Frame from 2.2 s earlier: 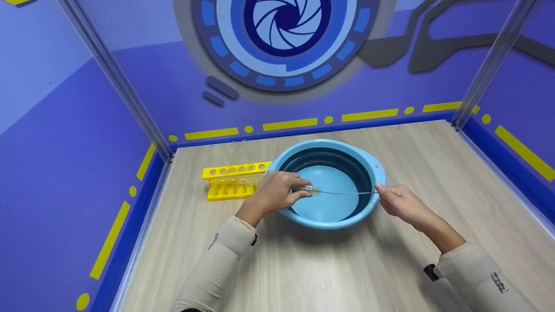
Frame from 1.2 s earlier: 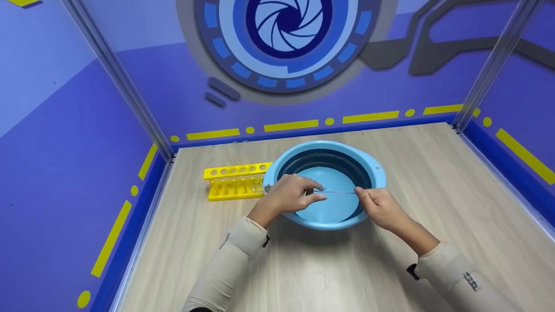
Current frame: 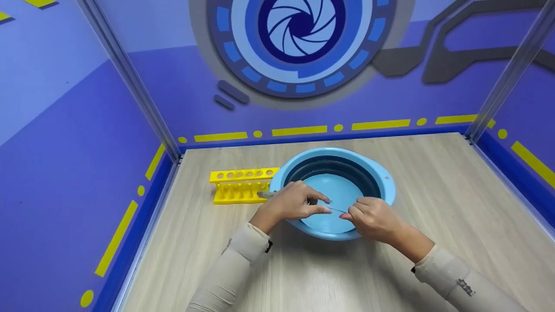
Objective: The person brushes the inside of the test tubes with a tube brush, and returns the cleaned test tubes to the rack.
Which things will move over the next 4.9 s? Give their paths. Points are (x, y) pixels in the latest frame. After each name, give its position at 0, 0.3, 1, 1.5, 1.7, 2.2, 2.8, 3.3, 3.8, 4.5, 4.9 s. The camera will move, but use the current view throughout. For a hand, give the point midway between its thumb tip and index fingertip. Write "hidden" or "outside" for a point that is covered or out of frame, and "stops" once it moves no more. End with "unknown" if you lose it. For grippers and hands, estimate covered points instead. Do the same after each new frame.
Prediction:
clear glass test tube: (293, 200) (293, 202) (291, 199) (281, 199) (281, 197) (279, 192) (277, 190) (275, 192) (272, 191) (273, 183) (277, 186)
wire-handled tube brush: (309, 204) (309, 206) (318, 205) (327, 206) (330, 206) (344, 205) (353, 207) (358, 203) (357, 201) (353, 198) (352, 197)
left hand: (334, 210) (333, 215) (330, 210) (318, 209) (318, 209) (317, 202) (313, 199) (313, 204) (310, 203) (311, 192) (316, 195)
right hand: (349, 221) (353, 220) (362, 221) (374, 224) (377, 224) (390, 226) (407, 227) (411, 221) (410, 219) (407, 216) (402, 215)

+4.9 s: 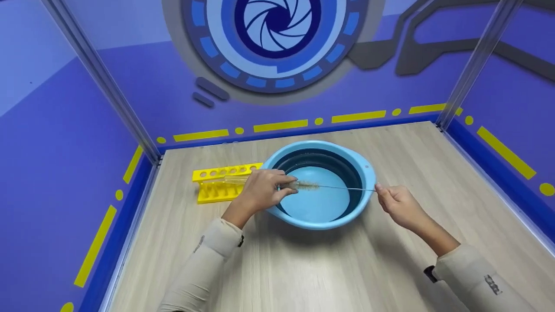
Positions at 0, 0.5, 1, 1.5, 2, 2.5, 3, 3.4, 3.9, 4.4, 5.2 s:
clear glass test tube: (262, 181) (268, 184) (273, 184) (283, 186) (283, 185) (289, 188) (286, 187) (275, 187) (271, 187) (264, 184) (258, 179)
wire-handled tube brush: (336, 187) (321, 188) (312, 188) (301, 188) (300, 186) (304, 192) (304, 191) (310, 194) (319, 195) (328, 194) (334, 190)
left hand: (301, 188) (306, 190) (314, 192) (324, 192) (326, 191) (330, 197) (325, 198) (314, 198) (308, 198) (302, 193) (297, 186)
right hand: (383, 202) (366, 206) (353, 205) (345, 201) (342, 201) (344, 211) (347, 209) (353, 212) (364, 213) (374, 212) (385, 204)

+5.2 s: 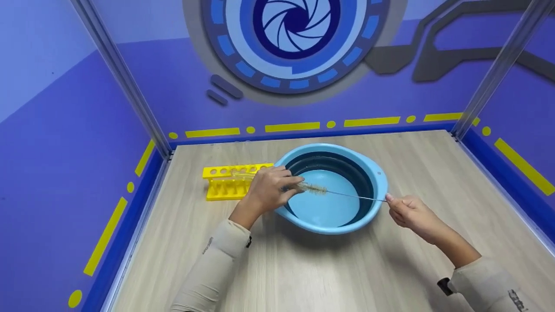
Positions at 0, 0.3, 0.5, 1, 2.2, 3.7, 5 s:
clear glass test tube: (269, 179) (269, 186) (271, 187) (268, 180) (294, 189) (269, 190) (247, 174)
wire-handled tube brush: (345, 194) (349, 194) (354, 196) (352, 190) (315, 192) (331, 199) (336, 197)
left hand: (308, 189) (308, 194) (310, 199) (306, 186) (335, 199) (306, 202) (265, 166)
right hand: (397, 212) (401, 212) (408, 212) (405, 204) (360, 211) (376, 216) (373, 207)

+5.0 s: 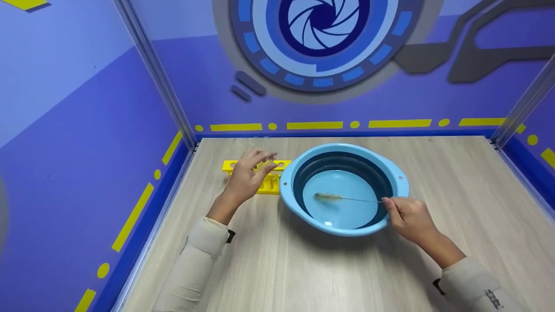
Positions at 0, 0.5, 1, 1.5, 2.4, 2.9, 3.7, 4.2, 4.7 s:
clear glass test tube: (263, 169) (274, 152) (280, 151) (277, 154) (278, 159) stops
wire-handled tube brush: (352, 199) (350, 196) (349, 196) (350, 196) (348, 195) (354, 190) (364, 180) stops
left hand: (280, 163) (282, 143) (288, 138) stops
right hand: (391, 213) (389, 207) (389, 207) (388, 207) (383, 206) (389, 194) (403, 176) (406, 171) (408, 169)

